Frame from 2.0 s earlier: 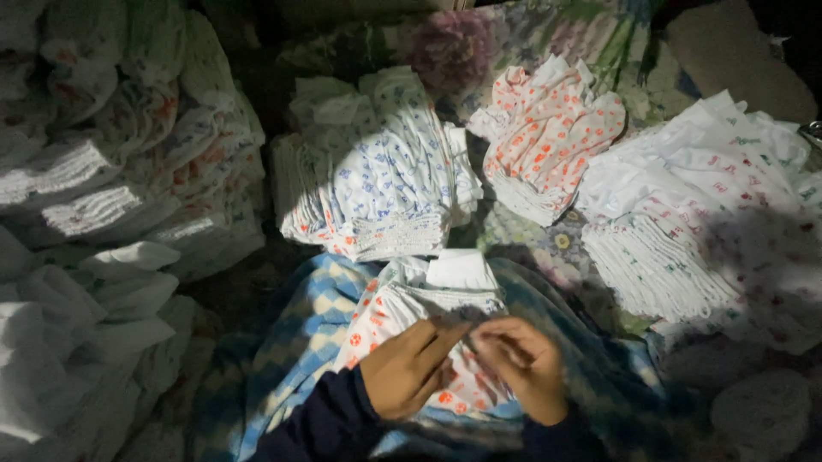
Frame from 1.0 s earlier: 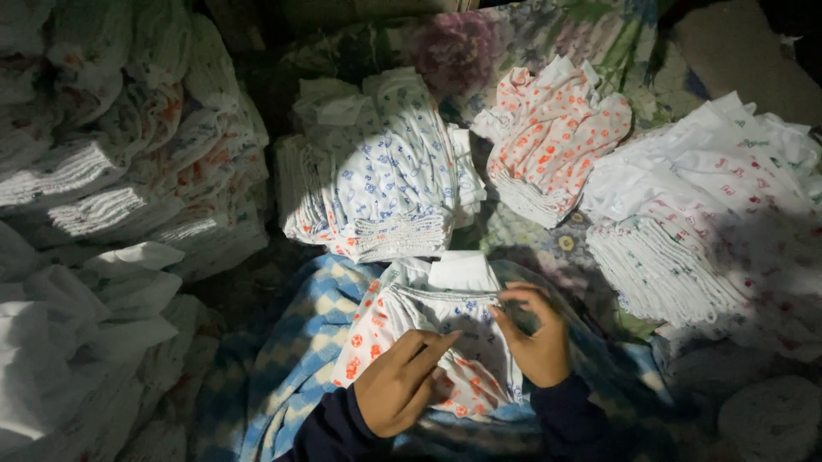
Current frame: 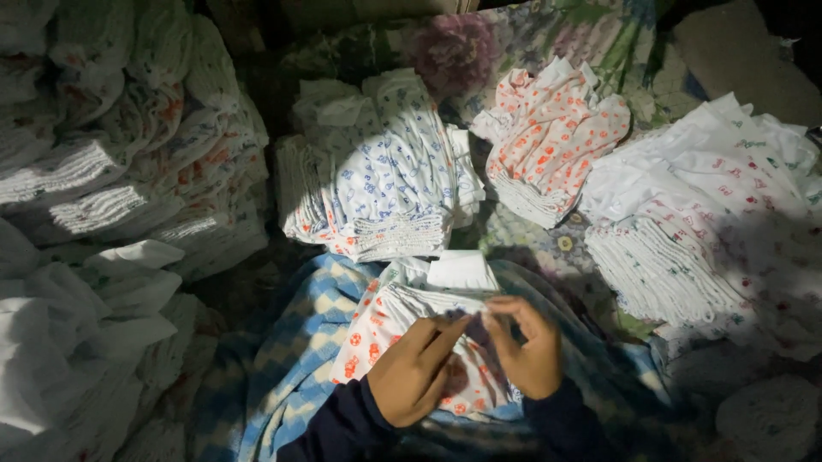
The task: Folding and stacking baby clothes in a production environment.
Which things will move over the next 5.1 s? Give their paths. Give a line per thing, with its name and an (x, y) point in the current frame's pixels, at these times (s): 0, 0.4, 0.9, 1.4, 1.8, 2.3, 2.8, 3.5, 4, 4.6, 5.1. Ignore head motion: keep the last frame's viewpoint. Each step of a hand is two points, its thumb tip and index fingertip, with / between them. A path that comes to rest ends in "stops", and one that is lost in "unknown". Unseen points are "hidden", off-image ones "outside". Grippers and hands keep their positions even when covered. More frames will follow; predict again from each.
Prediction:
left hand: (441, 365)/(467, 318) (443, 359)/(466, 315) (436, 354)/(465, 313) (411, 372)/(443, 329) (409, 372)/(444, 328) (414, 376)/(445, 329) (437, 366)/(458, 318) (430, 361)/(458, 309) (420, 381)/(447, 331) (407, 377)/(443, 325) (419, 374)/(449, 323)
right hand: (484, 322)/(488, 313) (476, 345)/(484, 311) (483, 341)/(480, 302) (489, 315)/(494, 293) (491, 314)/(497, 308) (488, 319)/(488, 300) (477, 351)/(485, 305) (498, 326)/(474, 308) (482, 307)/(478, 297) (490, 320)/(490, 307) (486, 323)/(492, 320)

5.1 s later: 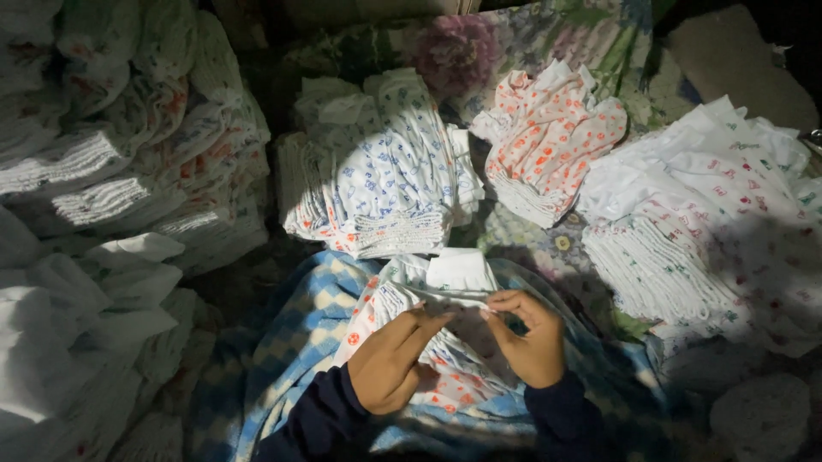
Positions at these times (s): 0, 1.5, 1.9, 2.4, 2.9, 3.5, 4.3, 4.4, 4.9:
left hand: (419, 368)/(448, 317) (413, 387)/(446, 336) (407, 382)/(440, 333) (424, 436)/(457, 378) (417, 377)/(448, 322) (416, 385)/(447, 336) (417, 386)/(451, 327) (417, 388)/(451, 326) (417, 372)/(446, 316)
right hand: (485, 319)/(491, 316) (478, 306)/(479, 298) (474, 311)/(478, 294) (464, 360)/(473, 319) (476, 377)/(461, 335) (494, 324)/(475, 308) (480, 317)/(490, 316) (476, 321)/(484, 317) (471, 333)/(453, 323)

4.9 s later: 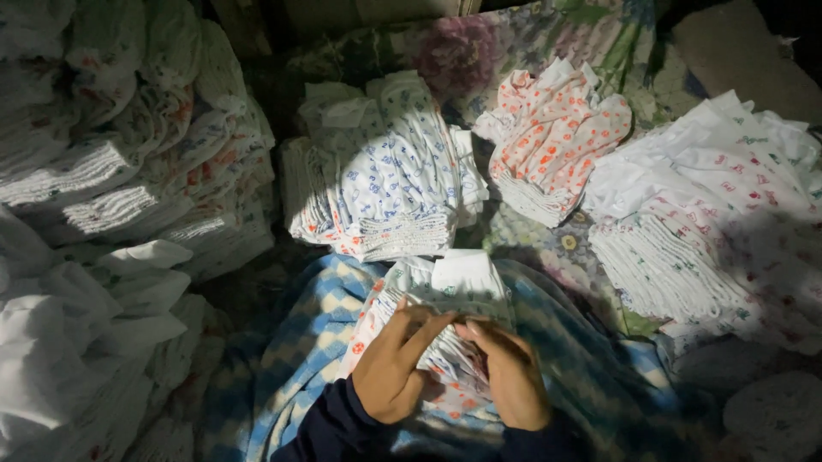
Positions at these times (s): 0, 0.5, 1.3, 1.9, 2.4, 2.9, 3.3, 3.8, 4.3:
left hand: (423, 373)/(450, 317) (418, 384)/(451, 331) (428, 378)/(456, 317) (423, 363)/(456, 307) (431, 366)/(460, 308) (442, 352)/(453, 290) (439, 354)/(451, 289) (442, 361)/(456, 298) (447, 358)/(447, 293)
right hand: (476, 333)/(458, 323) (493, 320)/(473, 307) (467, 333)/(474, 293) (485, 329)/(464, 305) (537, 339)/(541, 332) (487, 380)/(477, 375) (453, 388)/(448, 389) (458, 378)/(452, 374) (460, 392)/(452, 394)

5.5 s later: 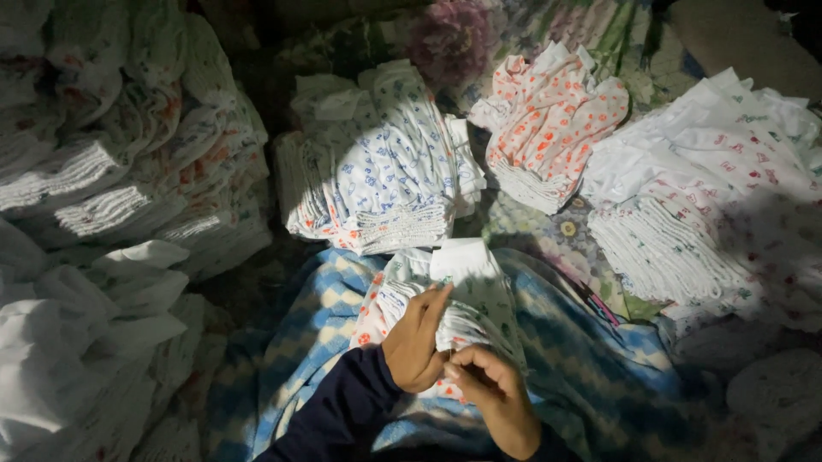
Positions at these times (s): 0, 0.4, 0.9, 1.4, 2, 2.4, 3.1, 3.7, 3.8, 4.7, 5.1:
needle with white thread: (448, 363) (446, 362) (454, 371) (453, 344) (447, 333) (445, 326) (453, 302) (434, 317) (433, 321) (573, 286) (434, 329)
left hand: (446, 348)/(447, 289) (440, 351)/(450, 297) (437, 352)/(449, 289) (440, 345)/(449, 282) (435, 343)/(450, 291) (437, 343)/(453, 304) (441, 350)/(457, 307) (430, 352)/(432, 315) (430, 354)/(432, 316) (416, 360)/(416, 324) (430, 362)/(429, 321)
right hand: (452, 373)/(447, 377) (453, 364)/(448, 369) (464, 392)/(458, 376) (462, 365)/(459, 345) (455, 344)/(451, 336) (450, 346)/(447, 335) (460, 340)/(459, 325) (442, 321)/(437, 314) (443, 318)/(437, 315) (599, 288)/(604, 278) (436, 341)/(439, 332)

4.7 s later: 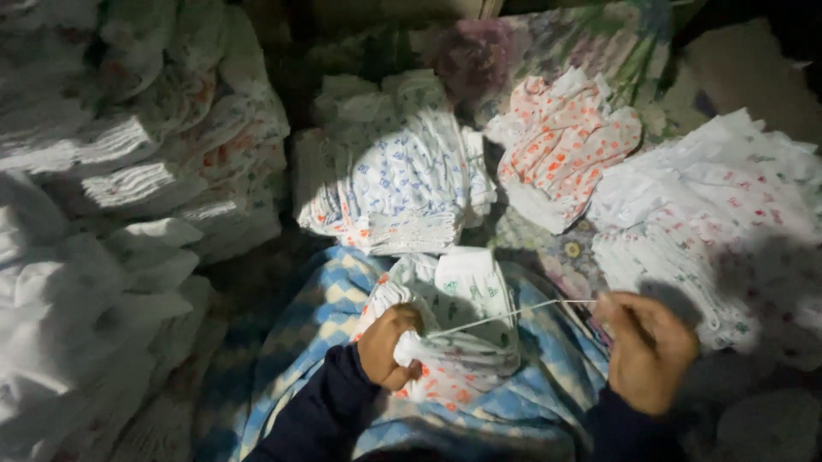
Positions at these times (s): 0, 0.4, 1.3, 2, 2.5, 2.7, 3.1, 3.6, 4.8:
needle with white thread: (581, 302) (441, 331) (453, 348) (457, 356) (464, 341) (472, 335) (474, 323) (477, 326) (456, 320)
left hand: (418, 362)/(422, 326) (433, 364)/(436, 324) (440, 372)/(451, 333) (451, 389)/(454, 355) (457, 374)/(461, 344) (448, 355)/(450, 319) (470, 360)/(468, 324) (469, 361)/(468, 327) (457, 350)/(458, 317)
right hand: (607, 306)/(612, 296) (443, 344)/(447, 335) (461, 354)/(479, 365) (468, 362)/(502, 376) (475, 347)/(508, 358) (485, 344)/(489, 346) (485, 317)/(484, 311) (489, 320)/(487, 318) (473, 335)/(472, 328)

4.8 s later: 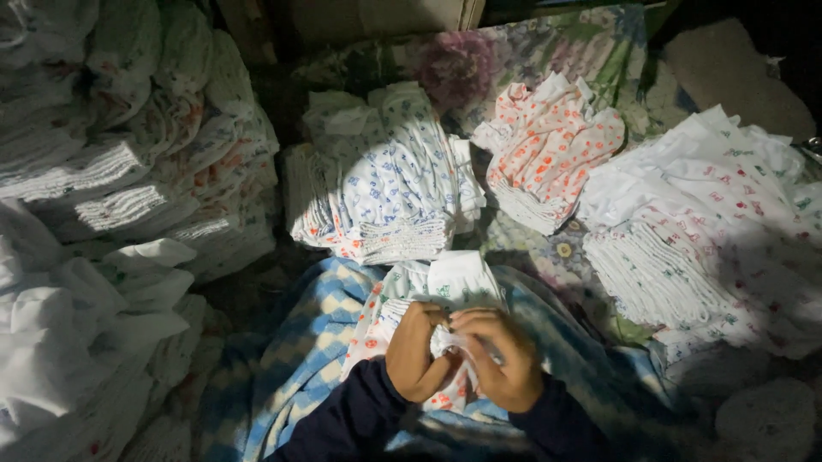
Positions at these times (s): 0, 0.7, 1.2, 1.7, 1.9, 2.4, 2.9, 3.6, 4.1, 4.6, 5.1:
bundle of printed baby pants with orange pattern: (426, 353) (440, 367) (452, 370) (447, 369) (445, 367) (433, 367) (431, 366) (439, 354) (440, 353) (445, 356) (451, 360)
needle with white thread: (450, 323) (622, 263) hidden hidden hidden hidden hidden hidden hidden hidden hidden
pink thread snips: (587, 321) (587, 321) (586, 321) (566, 332) (506, 349) (455, 347) (451, 349) (496, 338) (511, 330) (530, 343) (510, 363)
left hand: (452, 353)/(451, 320) (468, 380)/(471, 367) (473, 356)/(474, 353) (466, 338)/(468, 337) (456, 333)/(449, 334) (445, 332)/(452, 334) (446, 330)/(452, 334) (448, 305)/(454, 308) (462, 303)/(465, 304) (478, 325)/(484, 322) (479, 337)/(482, 342)
right hand: (467, 337)/(465, 330) (612, 269)/(613, 262) (590, 328)/(599, 322) (561, 332)/(562, 326) (504, 357)/(499, 350) (457, 363)/(452, 351) (447, 360)/(447, 351) (463, 342)/(457, 333) (478, 326)/(473, 325) (492, 316)/(493, 304) (481, 361)/(485, 354)

